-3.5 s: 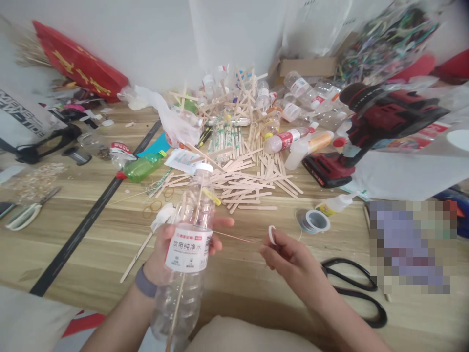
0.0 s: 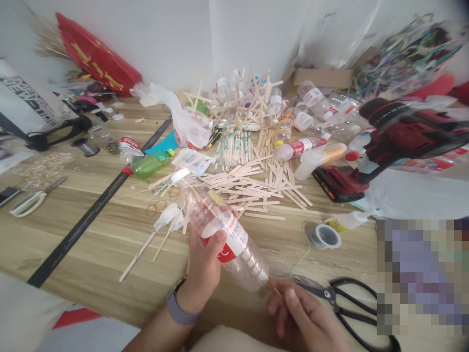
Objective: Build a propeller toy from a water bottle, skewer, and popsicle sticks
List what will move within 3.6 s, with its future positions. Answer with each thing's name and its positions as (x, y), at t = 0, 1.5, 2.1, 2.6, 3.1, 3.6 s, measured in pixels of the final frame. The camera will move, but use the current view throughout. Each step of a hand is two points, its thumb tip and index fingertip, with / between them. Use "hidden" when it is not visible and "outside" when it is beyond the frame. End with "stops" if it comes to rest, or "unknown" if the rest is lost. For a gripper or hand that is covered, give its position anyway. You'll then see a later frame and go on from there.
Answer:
clear water bottle with red and white label: (222, 233) (225, 246) (202, 232) (198, 237) (206, 245) (214, 247)
white plastic pull ring: hidden (277, 238) (338, 251) (398, 270) (368, 272) (291, 256)
wooden skewer: (231, 243) (224, 256) (200, 247) (197, 255) (205, 262) (211, 265)
left hand: (222, 227)/(210, 203) (239, 246)/(237, 212) (216, 222)/(217, 204) (213, 225)/(214, 208) (224, 232)/(221, 212) (230, 236)/(228, 214)
right hand: (282, 285)/(273, 302) (280, 238)/(278, 252) (340, 252)/(335, 269) (387, 266)/(380, 287) (347, 264)/(338, 289) (278, 251)/(282, 279)

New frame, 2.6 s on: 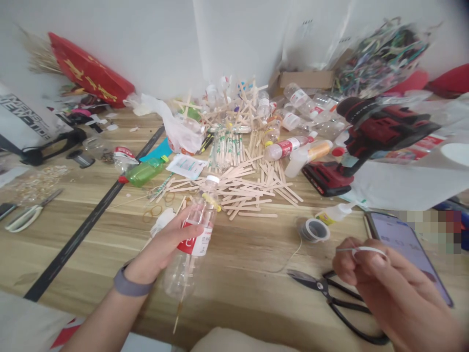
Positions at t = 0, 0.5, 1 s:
clear water bottle with red and white label: (193, 239) (201, 245) (207, 247)
white plastic pull ring: (369, 253) (340, 256) (274, 248)
wooden skewer: (192, 256) (199, 262) (205, 264)
left hand: (206, 225)/(207, 210) (216, 231)/(215, 213) (221, 235)/(221, 215)
right hand: (364, 251)/(361, 272) (326, 252)/(323, 277) (265, 245)/(272, 272)

